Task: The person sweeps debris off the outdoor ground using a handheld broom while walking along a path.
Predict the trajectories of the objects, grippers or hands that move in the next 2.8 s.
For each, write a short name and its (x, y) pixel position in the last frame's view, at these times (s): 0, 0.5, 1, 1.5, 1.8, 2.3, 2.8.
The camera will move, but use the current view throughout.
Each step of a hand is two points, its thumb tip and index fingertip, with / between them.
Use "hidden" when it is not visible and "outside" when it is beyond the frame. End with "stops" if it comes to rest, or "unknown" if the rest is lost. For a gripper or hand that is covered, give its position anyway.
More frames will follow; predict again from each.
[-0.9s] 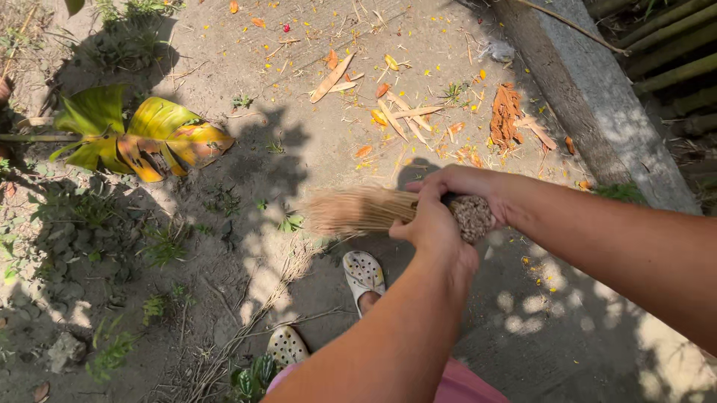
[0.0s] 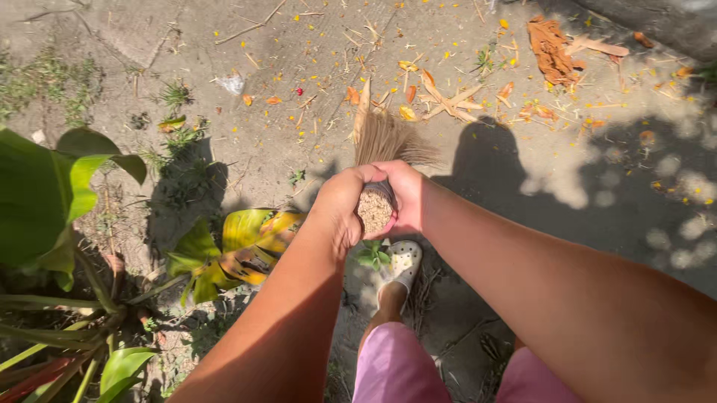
handheld stick broom: (382, 162) (440, 266) (522, 180) (416, 75) outside (621, 113) (545, 117)
large crumpled orange-brown leaf: (551, 52) (551, 52) (551, 52) (551, 52) (551, 52) outside outside
left hand: (396, 178)/(396, 177) (452, 253)/(446, 255) (517, 224)/(493, 193) (495, 125)/(424, 120) outside/(706, 232) (648, 175)/(571, 167) (615, 169)/(545, 170)
right hand: (358, 166)/(343, 185) (446, 240)/(411, 236) (497, 193)/(474, 190) (467, 122)/(450, 108) outside/(694, 199) (653, 176)/(614, 158) (587, 143)/(539, 167)

